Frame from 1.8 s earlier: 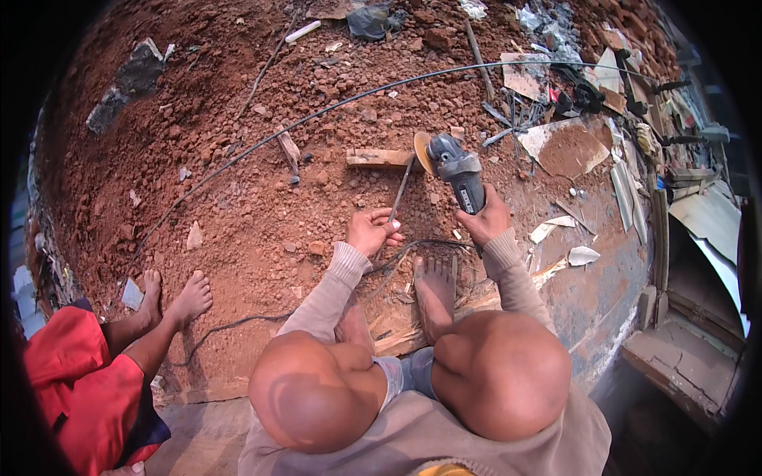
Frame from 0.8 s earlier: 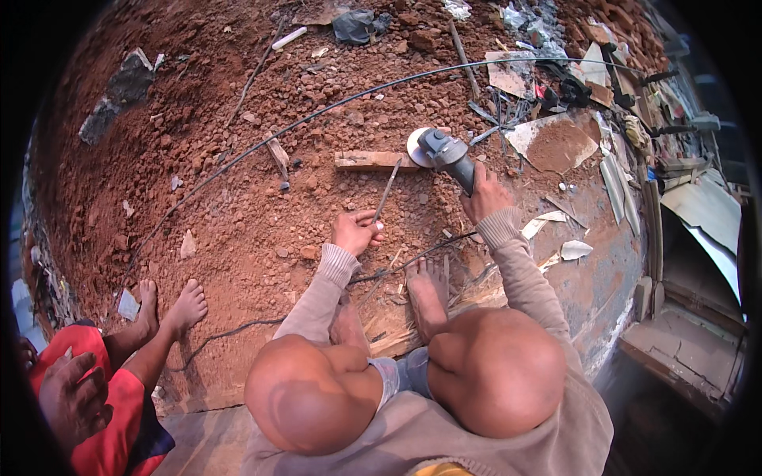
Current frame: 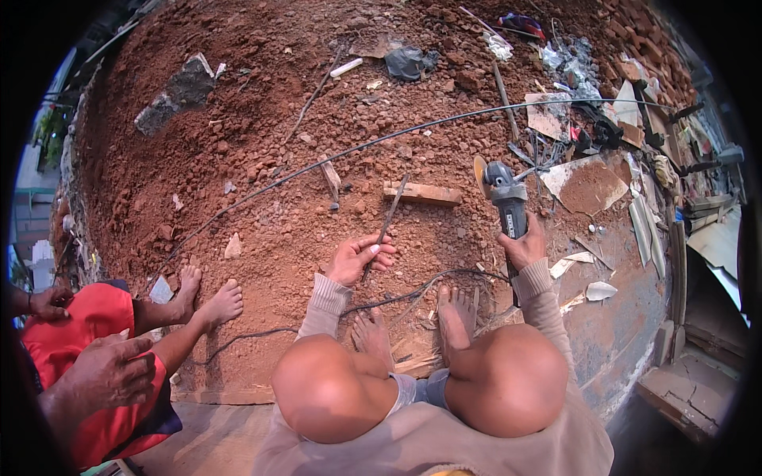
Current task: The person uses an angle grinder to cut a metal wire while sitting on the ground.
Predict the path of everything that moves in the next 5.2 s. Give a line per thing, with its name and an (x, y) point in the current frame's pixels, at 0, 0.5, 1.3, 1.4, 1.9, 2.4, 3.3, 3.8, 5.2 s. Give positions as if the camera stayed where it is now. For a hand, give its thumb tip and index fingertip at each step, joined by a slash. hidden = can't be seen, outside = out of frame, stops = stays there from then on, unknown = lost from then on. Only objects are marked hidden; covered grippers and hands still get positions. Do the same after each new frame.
angle grinder: (506, 200) (514, 217) (517, 229) (520, 230) (528, 235) (526, 233) (519, 237) (515, 239) (526, 237)
short metal rod: (389, 218) (216, 258) (109, 185) (109, 185) hidden hidden hidden hidden hidden
long metal wire: (333, 157) (333, 157) (333, 157) (333, 157) (322, 159) (341, 176) (350, 207) (346, 209) (344, 216)
left hand: (377, 246)/(385, 238) (241, 272)/(250, 254) (227, 256)/(232, 249) (249, 231)/(247, 226) (290, 181)/(284, 177) (288, 206)/(283, 205) (342, 223)/(338, 227) (330, 226)/(323, 214) (359, 219)/(355, 214)
right hand: (505, 233)/(523, 212) (504, 243)/(514, 232) (510, 240)/(511, 238) (516, 242)/(514, 241) (524, 253)/(525, 249) (523, 255)/(519, 250) (514, 255)/(511, 252) (511, 258)/(507, 254) (521, 262)/(512, 256)

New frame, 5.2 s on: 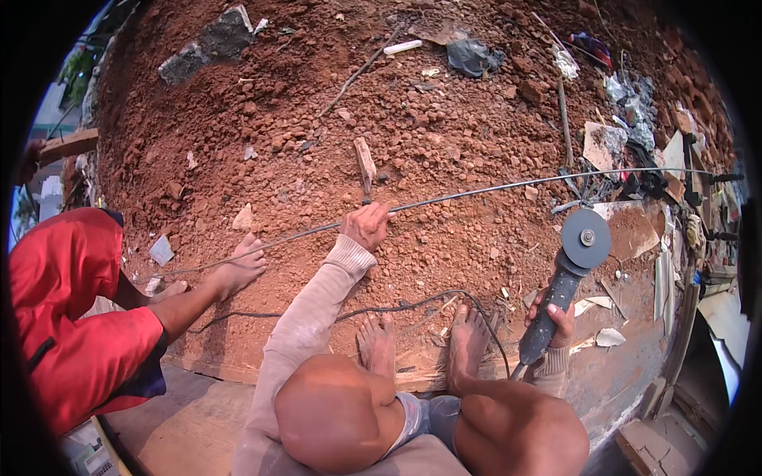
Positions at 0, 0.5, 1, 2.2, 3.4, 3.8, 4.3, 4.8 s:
angle grinder: (564, 280) (548, 262) (537, 251) (510, 216) (509, 211) (508, 210) (507, 208) (513, 208)
long metal wire: (375, 213) (376, 176) (382, 191) (383, 193) (383, 191) (382, 193) (381, 195) (374, 199)
left hand: (389, 217)/(385, 210) (385, 181)/(376, 191) (389, 189)/(380, 195) (394, 188)/(382, 195) (395, 186)/(387, 189) (395, 188)/(386, 192) (396, 187)/(385, 193) (399, 191)/(390, 200)
right hand: (554, 306)/(544, 295) (532, 287)/(540, 270) (524, 278)/(534, 262) (499, 242)/(523, 229) (499, 237)/(521, 225) (497, 237)/(521, 224) (497, 237)/(523, 222) (507, 240)/(530, 220)

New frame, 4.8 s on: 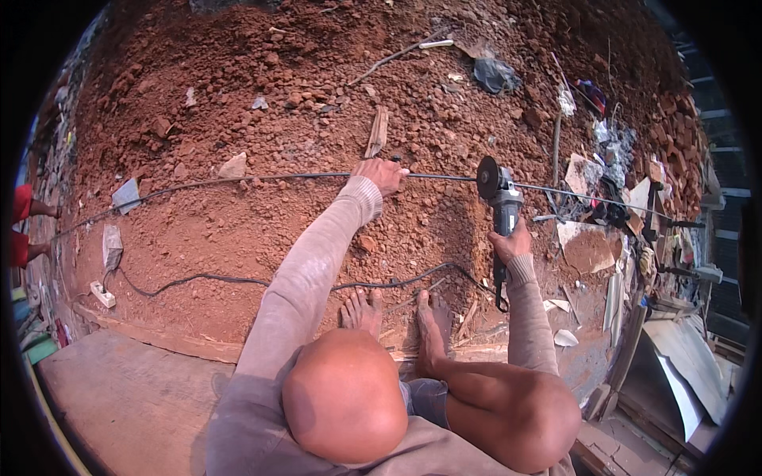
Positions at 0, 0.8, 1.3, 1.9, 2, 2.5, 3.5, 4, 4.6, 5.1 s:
long metal wire: (381, 174) (313, 177) (316, 174) (317, 178) (316, 175) (318, 175) (388, 170) (400, 169) stops
left hand: (406, 172)/(392, 179) (409, 174)/(395, 179) (409, 174)/(393, 179) (412, 176)/(396, 180) (410, 174)/(394, 179) (408, 172)/(393, 177) (404, 167)/(391, 168) (397, 164)/(380, 169) (399, 164)/(384, 167) (402, 167)/(389, 170)

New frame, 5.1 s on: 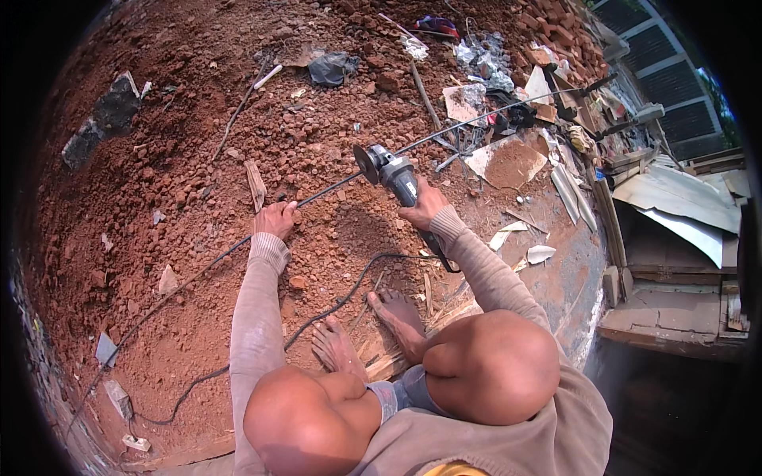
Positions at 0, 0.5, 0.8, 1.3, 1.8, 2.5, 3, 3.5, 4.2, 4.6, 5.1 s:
angle grinder: (398, 178) (408, 189) (440, 198) (459, 208) (502, 206) (487, 193) (495, 207) (506, 252) (484, 273) (483, 273) hidden
long metal wire: (286, 211) (233, 225) (234, 231) (232, 245) (259, 260) (259, 260) (259, 260) (242, 267) (196, 288) (191, 290) (177, 300)
left hand: (293, 203)/(286, 211) (277, 178)/(272, 192) (286, 195)/(277, 194) (276, 215)/(266, 194) (328, 247)/(320, 237) (414, 277)/(414, 268) (394, 277)/(391, 270) (293, 238)/(295, 241) (284, 242)/(282, 246) stops
right hand: (405, 211)/(420, 187) (407, 219)/(421, 197) (427, 224)/(445, 198) (432, 232)/(439, 219) (458, 222)/(453, 216) (449, 211)/(431, 215) (454, 218)/(441, 219) (494, 253)/(486, 253) (429, 274)/(432, 273) (395, 300)/(403, 290) (398, 249)/(396, 230)

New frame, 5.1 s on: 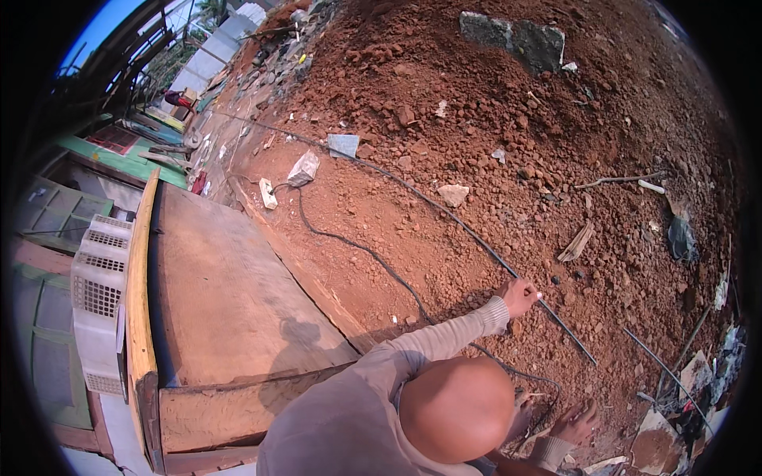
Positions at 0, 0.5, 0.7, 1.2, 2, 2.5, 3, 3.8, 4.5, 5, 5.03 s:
long metal wire: (452, 218) (439, 209) (441, 213) (436, 214) (412, 190) (423, 196) (400, 183) (392, 176) (413, 156) (339, 5) (339, 5)
left hand: (540, 295)/(534, 297) (535, 295)/(530, 299) (532, 287)/(526, 291) (503, 241)/(508, 243) (438, 198)/(443, 198) (447, 202)/(449, 203) (441, 196)/(445, 196) (487, 215)/(485, 223) (498, 208)/(498, 212) (435, 265)/(442, 266) (424, 271)/(432, 272)
right hand: (567, 397)/(582, 388) (555, 317)/(557, 310) (561, 311)/(566, 300) (572, 278)/(579, 282) (482, 305)/(484, 282) (517, 337)/(525, 326) (524, 312)/(534, 289) (547, 263)/(554, 272) (559, 246)/(566, 252) (611, 311)/(636, 272) (614, 349)/(638, 314)

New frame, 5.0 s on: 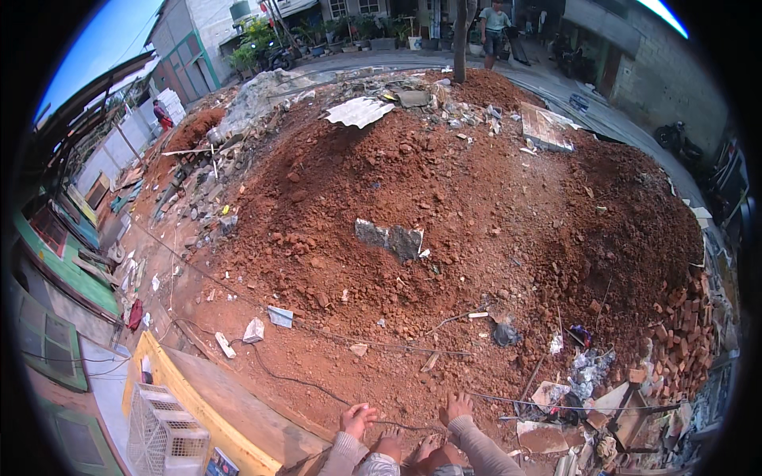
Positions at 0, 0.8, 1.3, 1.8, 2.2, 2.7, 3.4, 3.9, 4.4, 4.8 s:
left hand: (366, 406)/(367, 404) (401, 400)/(401, 399) (344, 371)/(346, 377) (300, 325)/(303, 335) (348, 318)/(348, 327) (335, 326)/(335, 335) (334, 346)/(336, 355) (342, 339)/(342, 347) (344, 351)/(347, 361) (345, 350)/(346, 359)
right hand: (441, 410)/(452, 394) (530, 362)/(549, 349) (595, 140)/(595, 153) (465, 405)/(475, 423) (459, 404)/(461, 411) (461, 417)/(466, 424) (465, 416)/(469, 415) (464, 424)/(470, 423) (480, 390)/(486, 395) (479, 391)/(485, 396)

